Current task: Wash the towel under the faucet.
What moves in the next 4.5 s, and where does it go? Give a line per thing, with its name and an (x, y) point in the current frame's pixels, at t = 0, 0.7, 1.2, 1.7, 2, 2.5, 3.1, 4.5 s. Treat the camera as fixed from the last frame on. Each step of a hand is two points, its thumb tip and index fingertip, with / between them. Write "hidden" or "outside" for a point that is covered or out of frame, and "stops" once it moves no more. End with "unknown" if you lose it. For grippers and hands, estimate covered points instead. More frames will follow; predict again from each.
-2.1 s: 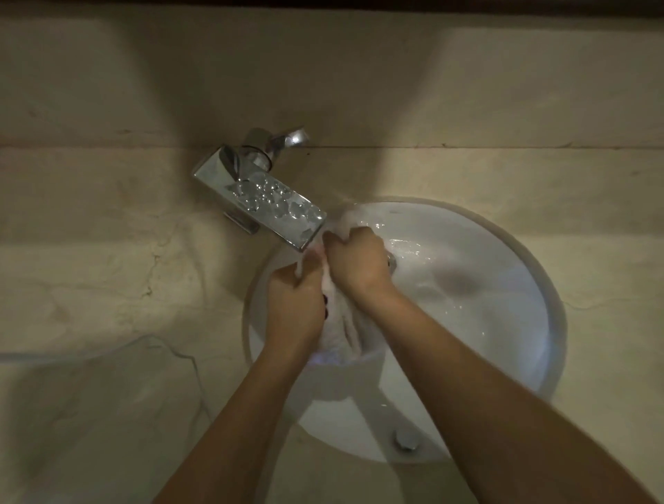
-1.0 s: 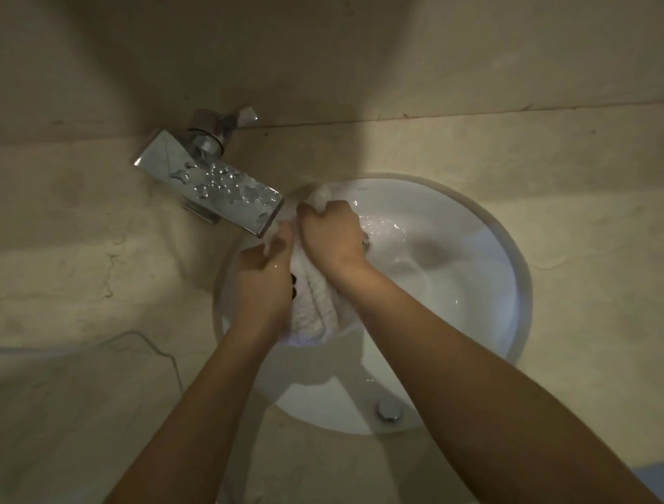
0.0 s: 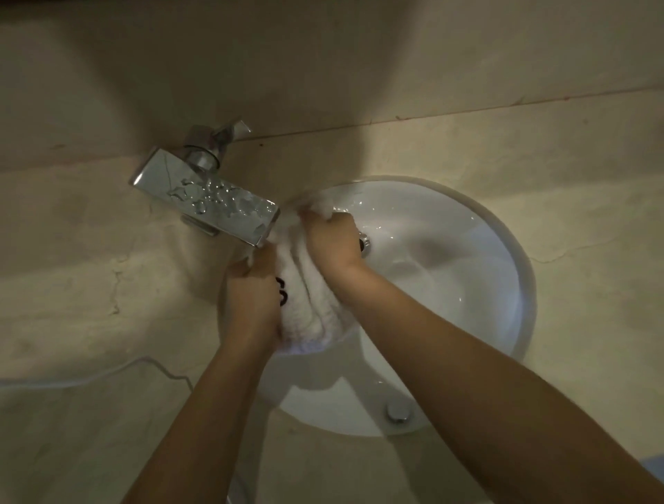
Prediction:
white towel with dark emblem: (304, 288) (343, 277) (335, 267) (295, 270) (293, 277) (301, 278) (307, 295) (349, 279)
left hand: (268, 240)/(280, 260) (297, 222)/(302, 231) (301, 231)/(307, 228) (261, 237)/(276, 233) (263, 257)/(265, 275) (263, 237)/(274, 238) (274, 250)/(287, 257) (306, 288)/(305, 256)
right hand: (303, 208)/(304, 228) (350, 266)/(354, 241) (345, 232)/(366, 214) (316, 230)/(313, 235) (316, 257)/(307, 263) (319, 233)/(311, 237) (317, 241)/(314, 250) (367, 257)/(357, 237)

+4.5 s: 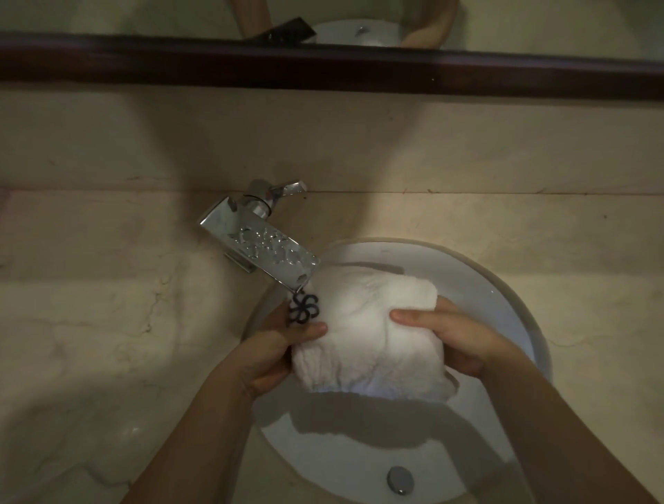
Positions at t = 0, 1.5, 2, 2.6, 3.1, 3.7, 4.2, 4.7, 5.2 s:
white towel with dark emblem: (368, 333) (381, 310) (372, 317) (320, 313) (307, 353) (341, 314) (340, 319) (376, 318) (366, 310)
left hand: (327, 335)/(329, 303) (338, 310)/(324, 289) (328, 294)/(327, 283) (293, 336)/(290, 315) (302, 380)/(317, 376) (303, 282)/(311, 303) (300, 287)/(314, 312) (324, 273)/(326, 288) (341, 293)/(322, 284)
right hand: (389, 315)/(380, 293) (410, 278)/(405, 271) (397, 319)/(397, 303) (340, 286)/(346, 253) (296, 296)/(305, 272) (344, 268)/(356, 269) (342, 260)/(350, 271) (419, 283)/(407, 283) (389, 270)/(391, 273)

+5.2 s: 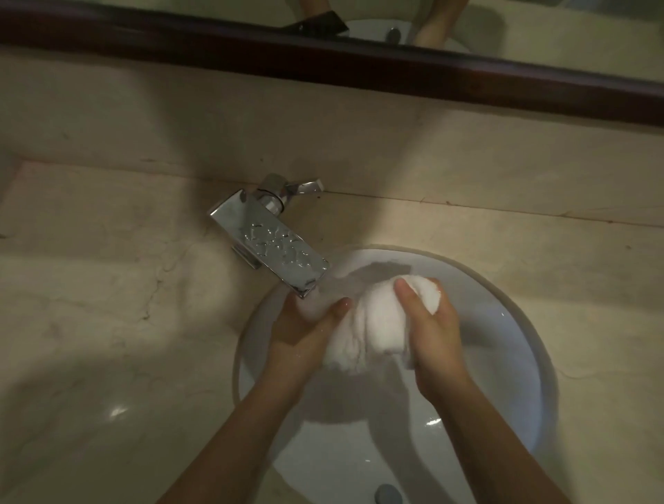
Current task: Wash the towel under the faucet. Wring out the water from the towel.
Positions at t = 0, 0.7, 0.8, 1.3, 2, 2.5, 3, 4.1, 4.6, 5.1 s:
white towel with dark emblem: (371, 320) (323, 343) (334, 338) (321, 341) (382, 332) (449, 331) (493, 354) hidden hidden hidden
left hand: (347, 300)/(328, 288) (298, 282)/(307, 305) (305, 292)/(309, 319) (293, 290)/(298, 301) (312, 297)/(327, 323) (319, 206)/(328, 195) (328, 210)/(314, 221) unknown
right hand: (399, 282)/(400, 284) (339, 293)/(346, 321) (341, 274)/(348, 303) (325, 298)/(352, 321) (426, 276)/(415, 280) (504, 265)/(509, 287) (579, 287)/(607, 321) unknown

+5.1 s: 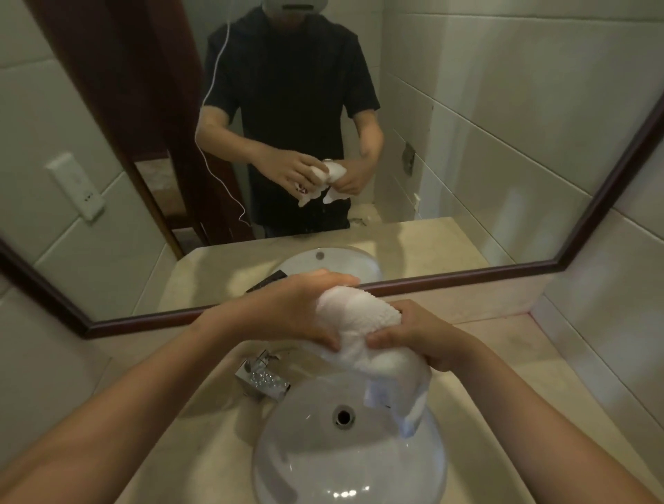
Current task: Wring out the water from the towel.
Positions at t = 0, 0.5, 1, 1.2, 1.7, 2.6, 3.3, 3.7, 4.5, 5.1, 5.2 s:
white towel with dark emblem: (371, 348) (375, 352) (345, 352) (340, 353) (334, 350) (352, 385) (328, 375) (328, 390) (364, 399) (331, 379) (326, 381)
left hand: (343, 353)/(363, 284) (337, 345)/(364, 277) (320, 365)/(336, 334) (320, 369)/(332, 351) (327, 347)/(333, 332) (326, 316)/(352, 306) (296, 385)/(313, 361) (300, 415)/(309, 391) (336, 346)/(366, 337) (299, 367)/(307, 359) (298, 376)/(304, 364)
right hand: (363, 343)/(357, 326) (370, 336)/(348, 329) (354, 401)/(352, 316) (362, 365)/(363, 334) (341, 380)/(346, 349) (339, 393)/(321, 392) (342, 404)/(334, 372) (339, 411)/(338, 366) (369, 427)/(364, 443) (339, 411)/(343, 398) (336, 410)/(340, 393)

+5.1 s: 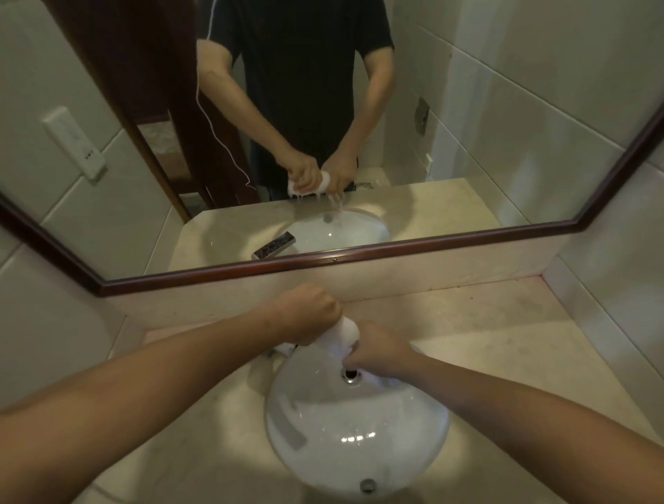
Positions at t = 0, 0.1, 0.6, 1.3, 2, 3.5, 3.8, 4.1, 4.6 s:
white towel with dark emblem: (340, 336) (335, 337) (353, 346) (349, 369) (343, 361) (347, 355) (343, 366) (337, 366) (332, 381)
left hand: (308, 324)/(316, 316) (307, 333)/(313, 322) (317, 332)/(352, 292) (328, 327)/(321, 337) (307, 356)/(323, 340) (329, 305)/(370, 262) (333, 300)/(354, 294) (338, 310)/(336, 305) (333, 318)/(342, 299)
right hand: (348, 365)/(352, 353) (345, 364)/(348, 349) (354, 374)/(363, 372) (352, 401)/(362, 395) (353, 386)/(360, 371) (354, 392)/(337, 411) (342, 392)/(316, 412) (326, 401)/(319, 392) (321, 414)/(319, 394)

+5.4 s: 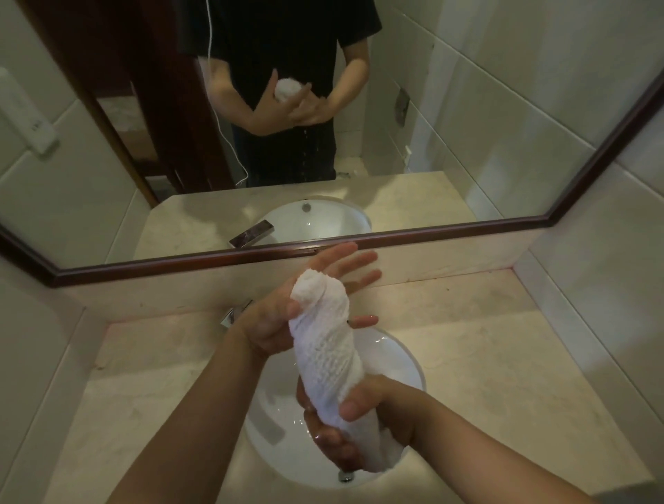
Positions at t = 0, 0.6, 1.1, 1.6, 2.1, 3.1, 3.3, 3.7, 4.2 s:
white towel with dark emblem: (332, 366) (334, 375) (332, 367) (337, 369) (329, 362) (324, 371) (330, 369) (328, 376) (338, 388)
left hand: (334, 309)/(374, 255) (358, 315)/(363, 281) (345, 310)/(356, 301) (331, 314)/(350, 282) (320, 296)/(323, 283) (336, 320)/(324, 294) (320, 294)/(329, 276) (317, 321)/(356, 252) (352, 329)/(345, 325)
right hand: (334, 412)/(303, 407) (308, 410)/(317, 413) (309, 389)/(316, 382) (319, 408)/(314, 410) (329, 422)/(307, 397) (309, 412)/(314, 390) (317, 422)/(325, 407) (327, 419)/(309, 417) (321, 431)/(330, 418)

